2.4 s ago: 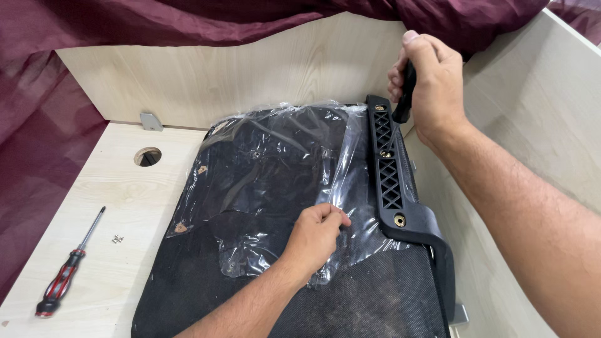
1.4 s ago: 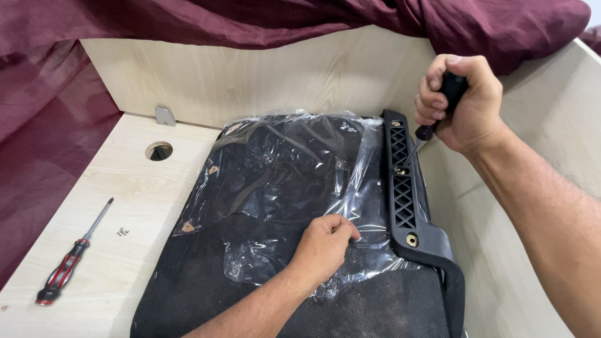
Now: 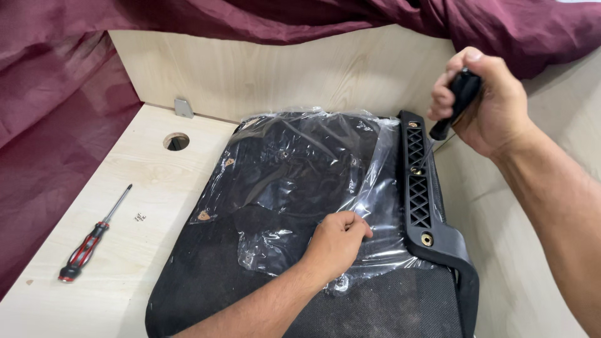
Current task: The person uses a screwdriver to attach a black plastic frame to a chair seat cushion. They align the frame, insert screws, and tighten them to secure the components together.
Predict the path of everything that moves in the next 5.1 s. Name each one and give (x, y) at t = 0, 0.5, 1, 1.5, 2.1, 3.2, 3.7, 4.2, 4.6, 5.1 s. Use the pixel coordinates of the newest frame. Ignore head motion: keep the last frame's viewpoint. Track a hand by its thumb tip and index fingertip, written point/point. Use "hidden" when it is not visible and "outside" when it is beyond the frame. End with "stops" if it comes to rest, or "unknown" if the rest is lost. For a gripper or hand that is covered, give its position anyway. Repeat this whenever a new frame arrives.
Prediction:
black-handled screwdriver: (443, 125) (439, 133) (435, 128) (446, 128) (441, 125) (446, 127) (440, 129) (431, 127) (444, 127) (442, 130)
left hand: (361, 225)/(368, 238) (359, 224)/(366, 236) (360, 228)/(367, 240) (361, 229)/(367, 241) (357, 228)/(364, 239) (358, 230)/(364, 241) (357, 232)/(365, 242) (357, 229)/(365, 239) (353, 219)/(365, 223) (438, 155)/(440, 140)
right hand: (475, 53)/(458, 72) (471, 53)/(445, 79) (468, 50)/(435, 81) (485, 39)/(459, 74) (447, 64)/(447, 69) (480, 54)/(454, 74) (492, 49)/(447, 94) (449, 51)/(429, 85) (481, 56)/(457, 84) (461, 69)/(449, 103)

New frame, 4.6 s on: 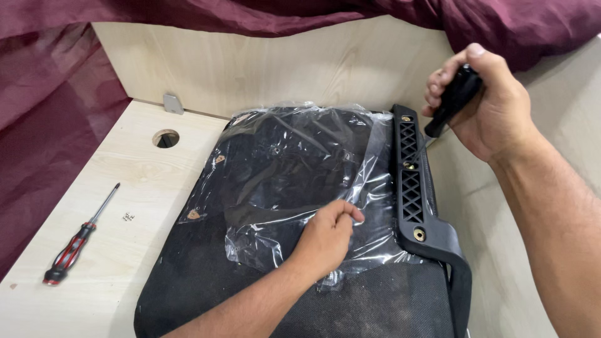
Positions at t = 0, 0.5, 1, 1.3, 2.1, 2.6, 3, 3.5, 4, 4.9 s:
black-handled screwdriver: (438, 123) (436, 126) (424, 120) (423, 115) (432, 116) (437, 119) (444, 111) (421, 118) (427, 120) (434, 123)
left hand: (347, 218)/(359, 221) (432, 152)/(434, 137) (439, 138)/(425, 136) (436, 132)/(420, 131) (443, 136)/(423, 126) (444, 138)/(431, 130) (446, 135)/(428, 130) (438, 136)/(418, 120) (448, 133)/(432, 122) (454, 139)/(437, 126)
right hand: (474, 50)/(451, 79) (454, 64)/(443, 98) (420, 42)/(423, 98) (441, 30)/(431, 84) (457, 45)/(434, 81) (467, 28)/(448, 80) (470, 36)/(453, 71) (430, 44)/(427, 80) (439, 23)/(434, 85) (447, 27)/(436, 93)

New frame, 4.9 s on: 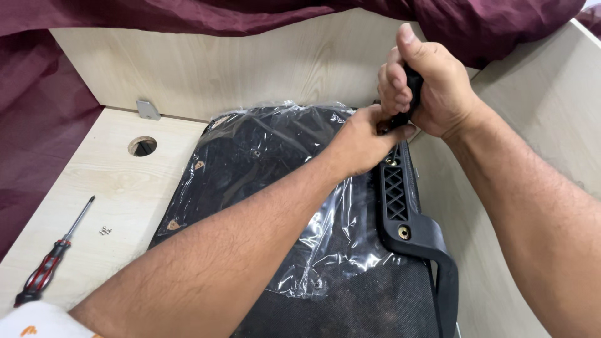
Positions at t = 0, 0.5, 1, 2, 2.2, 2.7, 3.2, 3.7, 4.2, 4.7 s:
black-handled screwdriver: (402, 115) (389, 114) (377, 111) (393, 104) (394, 105) (403, 96) (402, 99) (411, 102) (412, 102) (397, 102)
left hand: (424, 129)/(407, 116) (408, 127)/(392, 120) (400, 128)/(376, 125) (411, 122)/(391, 111) (413, 127)/(383, 122) (418, 109)/(402, 96) (417, 120)/(386, 103) (414, 125)/(391, 114) (417, 117)/(402, 107) (416, 112)/(393, 100)
right hand: (405, 15)/(400, 84) (391, 25)/(381, 82) (367, 37)/(361, 77) (402, 27)/(383, 52) (403, 33)/(386, 53) (402, 40)/(396, 42) (398, 65)/(405, 47) (391, 72)/(404, 50) (389, 75)/(403, 59) (378, 81)/(387, 62)

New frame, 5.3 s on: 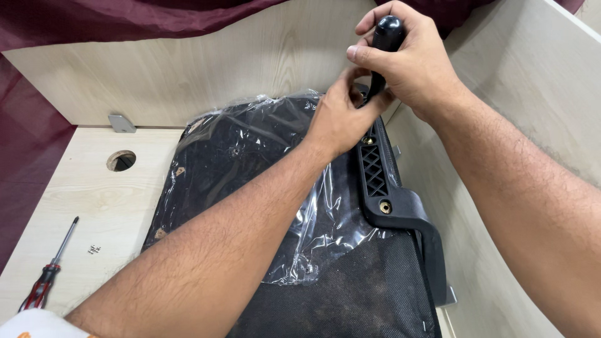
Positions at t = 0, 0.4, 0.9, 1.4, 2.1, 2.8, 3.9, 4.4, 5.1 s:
black-handled screwdriver: (377, 83) (381, 83) (377, 83) (372, 85) (442, 71) (427, 193) stops
left hand: (391, 97)/(369, 78) (391, 101)/(367, 91) (391, 96)/(373, 75) (391, 95)/(363, 75) (368, 129)/(367, 117) (373, 144)/(367, 141) (377, 133)/(360, 141) (379, 137)/(362, 134) (376, 136)/(362, 140)
right hand: (352, 52)/(363, 35) (355, 56)/(366, 36) (349, 58)/(362, 36) (354, 58)/(366, 38) (421, 8)/(428, 24) (393, 205)/(406, 203) stops

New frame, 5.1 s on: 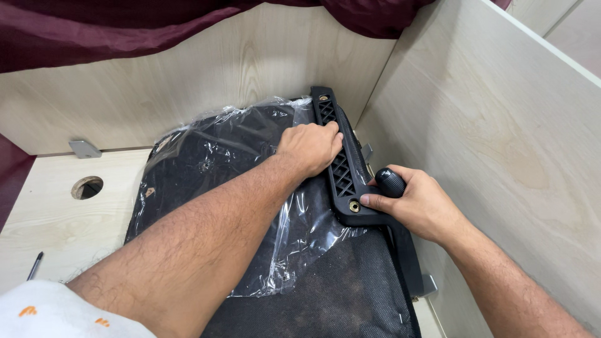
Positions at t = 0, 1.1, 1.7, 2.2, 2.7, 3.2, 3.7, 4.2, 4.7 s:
black-handled screwdriver: (390, 183) (392, 184) (382, 175) (385, 188) (383, 190) (388, 168) (384, 183) (380, 186) (425, 294)
black seat cushion with plastic wrap: (277, 225) (277, 225) (258, 231) (256, 237) (254, 240) (267, 235) (267, 238) (267, 232) (253, 230)
black plastic armrest frame: (349, 191) (349, 191) (353, 188) (353, 201) (351, 201) (345, 179) (342, 193) (340, 194) (334, 194)
left hand: (340, 134)/(329, 139) (239, 173)/(250, 167) (113, 276)/(113, 305) (111, 271)/(110, 288) (109, 272)/(111, 291) (112, 269)/(113, 292) (106, 275)/(102, 302) (108, 268)/(102, 292) (104, 260)/(84, 269)
right hand: (359, 198)/(371, 194) (361, 198)/(373, 193) (367, 168)/(358, 188) (367, 184)/(359, 200) (367, 187)/(366, 201) (369, 166)/(360, 185) (368, 183)/(362, 193) (365, 182)/(356, 193) (408, 299)/(409, 292)

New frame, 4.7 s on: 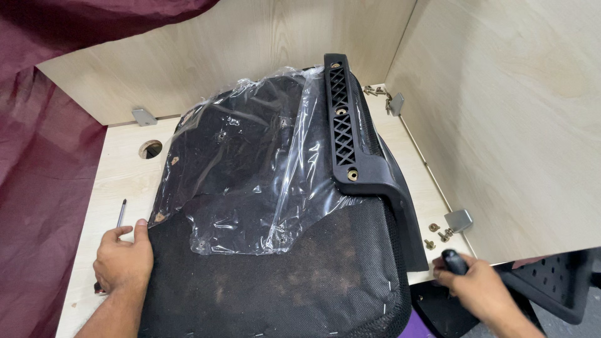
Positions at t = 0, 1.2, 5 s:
black-handled screwdriver: (456, 266) (477, 291) hidden
left hand: (142, 226)/(130, 233) (232, 174)/(240, 152) (381, 192)/(340, 132)
right hand: (435, 269)/(438, 263) (473, 252)/(452, 250) unknown

